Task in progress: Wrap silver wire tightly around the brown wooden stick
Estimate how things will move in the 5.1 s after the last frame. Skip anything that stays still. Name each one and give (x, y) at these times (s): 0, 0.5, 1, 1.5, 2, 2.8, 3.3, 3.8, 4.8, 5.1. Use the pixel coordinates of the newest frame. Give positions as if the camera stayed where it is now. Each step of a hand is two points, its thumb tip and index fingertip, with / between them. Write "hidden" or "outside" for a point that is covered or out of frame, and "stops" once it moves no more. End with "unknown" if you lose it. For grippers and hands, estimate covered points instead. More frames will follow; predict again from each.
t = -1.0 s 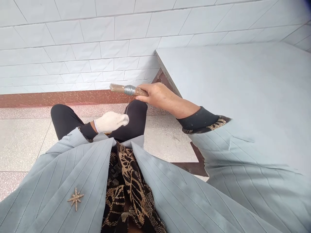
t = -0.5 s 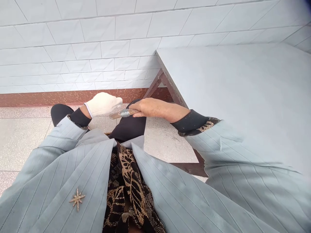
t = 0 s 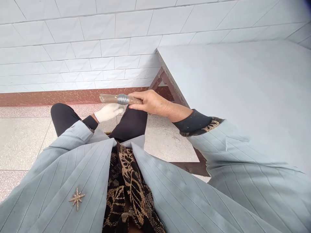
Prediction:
brown wooden stick: (132, 100) (138, 91) (136, 107) (130, 106) (136, 98) (130, 110) (134, 99) (134, 101) (134, 105) (132, 115)
silver wire: (123, 99) (130, 88) (129, 108) (120, 106) (129, 98) (120, 111) (126, 98) (124, 120) (127, 105) (125, 117)
right hand: (129, 107)/(125, 102) (135, 97)/(135, 94) (136, 113)/(135, 110) (128, 112)/(125, 109) (136, 103)/(138, 99) (129, 116)/(127, 115) (135, 104)/(136, 100) unknown

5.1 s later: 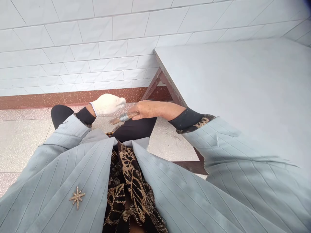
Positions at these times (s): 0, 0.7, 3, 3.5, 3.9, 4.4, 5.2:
brown wooden stick: (131, 115) (135, 96) (130, 103) (134, 104) (133, 117) (137, 96) (134, 119)
silver wire: (124, 117) (128, 95) (120, 102) (126, 104) (124, 121) (129, 94) (125, 123)
left hand: (123, 105)/(120, 106) (123, 124)/(122, 125) (120, 109)/(118, 113) (127, 121)/(124, 125) (122, 110)/(120, 113) (126, 122)/(123, 125) (121, 107)/(120, 110)
right hand: (132, 120)/(130, 118) (134, 101)/(133, 100) (128, 109)/(122, 104) (134, 108)/(135, 105) (135, 124)/(129, 123) (134, 100)/(133, 97) (136, 125)/(131, 125)

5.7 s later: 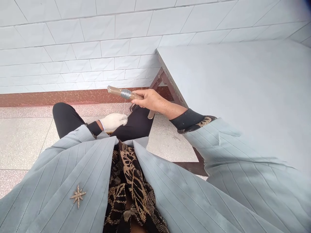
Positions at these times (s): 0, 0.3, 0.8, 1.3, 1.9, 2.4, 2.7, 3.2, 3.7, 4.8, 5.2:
brown wooden stick: (135, 96) (135, 96) (134, 112) (135, 97) (134, 113) (129, 108) (136, 97) (119, 97) (112, 107) (113, 113) (111, 116)
silver wire: (126, 94) (127, 94) (127, 113) (126, 94) (127, 115) (119, 108) (127, 95) (112, 95) (109, 105) (109, 113) (106, 118)
left hand: (126, 120)/(124, 124) (126, 122)/(124, 125) (121, 111)/(118, 110) (124, 120)/(123, 125) (117, 112)/(116, 111) unknown
right hand: (131, 102)/(128, 98) (133, 101)/(131, 98) (135, 115)/(133, 114) (131, 105)/(126, 102) (136, 116)/(135, 116) (129, 114)/(123, 111) (134, 102)/(131, 97) (115, 101)/(116, 95) (111, 110)/(111, 105) (113, 115)/(110, 112) (111, 119)/(107, 117)

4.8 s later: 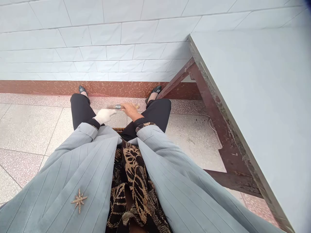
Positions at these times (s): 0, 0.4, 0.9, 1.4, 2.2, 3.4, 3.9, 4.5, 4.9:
brown wooden stick: (122, 107) (120, 111) (126, 104) (123, 109) (126, 104) (125, 104) (125, 108) (121, 108) (129, 103)
silver wire: (118, 107) (115, 112) (120, 101) (118, 109) (120, 101) (120, 102) (120, 107) (116, 109) (123, 99)
left hand: (114, 114)/(115, 114) (111, 105)/(111, 106) (116, 115)/(116, 118) (114, 113)/(114, 113) (115, 114)/(115, 117) (114, 112)/(115, 114) (113, 114)/(115, 115) (112, 106)/(112, 108) (117, 115)/(117, 118)
right hand: (122, 109)/(119, 106) (120, 113)/(116, 111) (122, 106)/(120, 100) (122, 111)/(120, 110) (122, 106)/(120, 99) (120, 107)/(118, 100) (124, 110)/(122, 107) (119, 111)/(116, 107) (124, 104)/(123, 98)

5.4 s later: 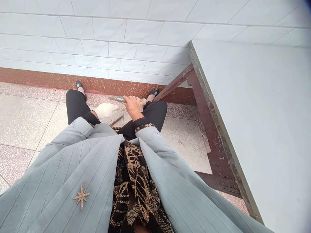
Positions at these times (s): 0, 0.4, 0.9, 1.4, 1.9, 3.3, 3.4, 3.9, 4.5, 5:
brown wooden stick: (125, 100) (121, 103) (127, 94) (125, 102) (128, 93) (130, 91) (131, 92) (127, 99) (126, 98) (129, 94)
silver wire: (120, 99) (116, 104) (120, 92) (119, 104) (121, 92) (123, 88) (123, 90) (121, 99) (118, 98) (122, 92)
thin dark brown stick: (116, 121) (113, 120) (114, 120) (113, 119) hidden (112, 122) (113, 123) (106, 116) (107, 119) (102, 118)
left hand: (116, 111)/(115, 112) (112, 99)/(113, 101) (116, 111)/(116, 114) (113, 104)/(113, 105) (115, 110)/(116, 113) (118, 113)/(118, 116) (119, 115)/(119, 118) (114, 107)/(114, 109) (114, 105)/(114, 107) (112, 117)/(112, 119)
right hand: (124, 102)/(122, 98) (119, 105)/(116, 101) (122, 97)/(121, 90) (125, 105)/(122, 104) (124, 98)/(121, 91) (126, 97)/(124, 90) (126, 96)/(125, 91) (126, 103)/(125, 99) (122, 104)/(117, 97) (126, 98)/(125, 93)

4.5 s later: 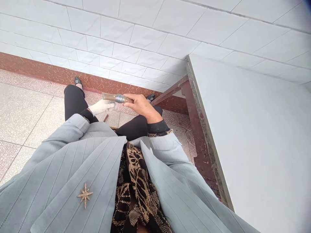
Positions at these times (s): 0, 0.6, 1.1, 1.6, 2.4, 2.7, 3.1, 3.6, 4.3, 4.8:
brown wooden stick: (127, 100) (130, 95) (122, 106) (125, 102) (125, 107) (126, 107) (132, 95) (127, 103) (130, 99) (132, 97)
silver wire: (120, 98) (123, 93) (116, 106) (117, 101) (118, 106) (118, 107) (125, 94) (121, 102) (122, 97) (125, 95)
thin dark brown stick: (106, 118) (101, 117) (96, 116) (97, 116) (98, 117) hidden hidden hidden hidden hidden
left hand: (114, 105)/(114, 107) (111, 117)/(111, 119) (112, 94)/(115, 96) (116, 108)/(115, 111) (115, 100)/(113, 101) (116, 100)/(117, 101) (117, 114)/(117, 117) (116, 100)/(115, 102) (117, 105)/(117, 108) (119, 111)/(119, 114)
right hand: (123, 104)/(119, 98) (127, 99)/(126, 94) (122, 109)/(120, 106) (120, 107)/(116, 99) (124, 110)/(123, 108) (123, 111)/(118, 107) (129, 100)/(128, 95) (125, 107)/(124, 103) (126, 104)/(123, 99) (129, 101)/(129, 97)

